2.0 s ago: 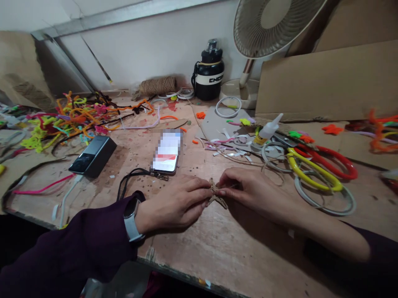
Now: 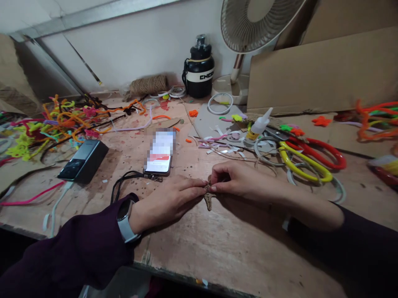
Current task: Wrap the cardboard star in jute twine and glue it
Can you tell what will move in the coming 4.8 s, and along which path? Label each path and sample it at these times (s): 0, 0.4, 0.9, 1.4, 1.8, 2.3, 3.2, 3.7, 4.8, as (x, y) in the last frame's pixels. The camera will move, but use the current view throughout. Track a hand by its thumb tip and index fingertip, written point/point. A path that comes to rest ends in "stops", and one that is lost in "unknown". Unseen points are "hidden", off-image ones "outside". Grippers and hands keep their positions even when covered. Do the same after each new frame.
left hand: (201, 198)/(210, 192) (201, 198)/(208, 193) (199, 199)/(208, 194) (200, 199)/(208, 194) (198, 197)/(207, 194) (198, 197)/(207, 194) (194, 202)/(205, 197) stops

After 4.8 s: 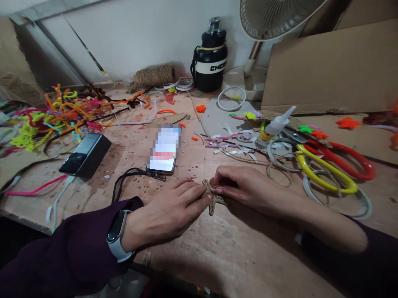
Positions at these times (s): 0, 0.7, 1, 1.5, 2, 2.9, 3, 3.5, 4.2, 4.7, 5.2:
left hand: (197, 207)/(212, 200) (200, 210)/(212, 200) (215, 235)/(215, 188) (219, 247)/(217, 199) (220, 240)/(217, 203) (209, 231)/(212, 205) (208, 229)/(211, 205) (206, 227)/(210, 206) (211, 220)/(214, 200) (215, 217)/(211, 195) (203, 206)/(211, 196)

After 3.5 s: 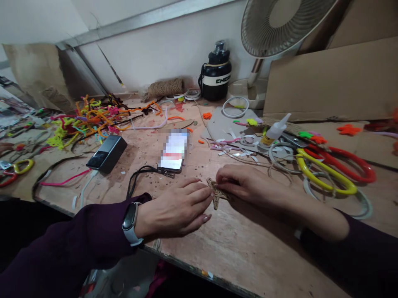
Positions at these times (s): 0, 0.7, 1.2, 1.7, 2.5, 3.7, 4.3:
left hand: (211, 218)/(215, 201) (215, 212)/(218, 196) (218, 209)/(215, 192) (208, 199)/(215, 192) (211, 194)/(211, 186) (214, 187)/(215, 181) (214, 186)/(215, 166)
right hand: (217, 184)/(222, 189) (218, 185)/(222, 189) (221, 183)/(222, 190) (220, 184)/(221, 190) (218, 185)/(220, 186) (219, 183)/(222, 186) (221, 195)/(224, 185)

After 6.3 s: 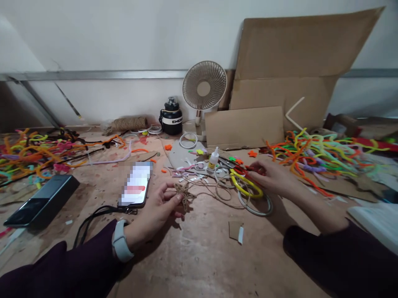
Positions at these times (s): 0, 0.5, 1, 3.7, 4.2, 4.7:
twine-wrapped cardboard star: (183, 197) (190, 199) (189, 199) (172, 186) stops
red and yellow handled scissors: (237, 171) (238, 172) (242, 172) hidden (220, 193) (220, 195)
left hand: (189, 193)/(181, 188) (194, 195)/(186, 193) (195, 196)/(188, 193) (179, 182)/(168, 165) (179, 184)/(168, 159) (179, 184)/(170, 161)
right hand: (247, 171)/(250, 171) (250, 171)/(253, 172) (246, 176)/(258, 177) unknown

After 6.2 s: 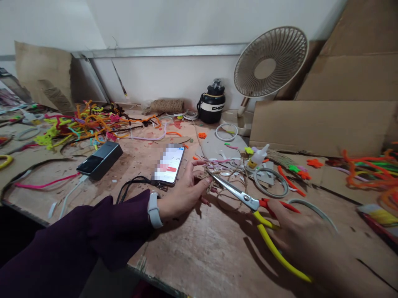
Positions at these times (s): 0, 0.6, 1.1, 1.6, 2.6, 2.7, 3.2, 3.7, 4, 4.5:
twine-wrapped cardboard star: (205, 181) (205, 179) (206, 181) (214, 186) (224, 208) (224, 207) (227, 201) (226, 204) stops
red and yellow handled scissors: hidden (254, 203) (254, 205) (256, 195) stops
left hand: (217, 176)/(207, 164) (216, 178)/(206, 164) (218, 180)/(206, 165) (224, 187)/(215, 171) (226, 215)/(230, 189) (230, 212)/(228, 184) (237, 204)/(226, 206) (234, 206)/(222, 206) stops

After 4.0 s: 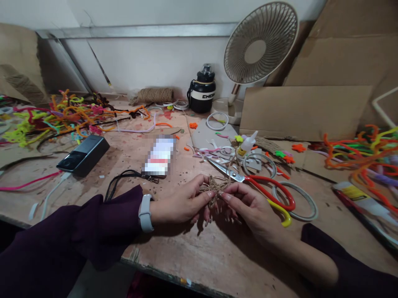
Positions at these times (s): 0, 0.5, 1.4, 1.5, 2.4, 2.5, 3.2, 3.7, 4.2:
twine-wrapped cardboard star: (216, 190) (216, 191) (214, 188) (213, 186) (211, 184) (211, 184) (215, 191) (216, 204) (216, 198)
left hand: (221, 193)/(213, 193) (223, 192)/(213, 193) (222, 192)/(215, 193) (222, 189)/(214, 191) (217, 186)/(211, 188) (217, 187)/(211, 188) (221, 195)/(217, 176) (221, 208)/(224, 180) (218, 195)/(216, 174)
right hand: (220, 192)/(224, 197) (220, 192)/(224, 197) (220, 191)/(223, 196) (220, 190)/(221, 194) (217, 185)/(220, 189) (216, 186)/(220, 189) (219, 190)/(220, 196) (217, 204)/(224, 212) (216, 198)/(221, 205)

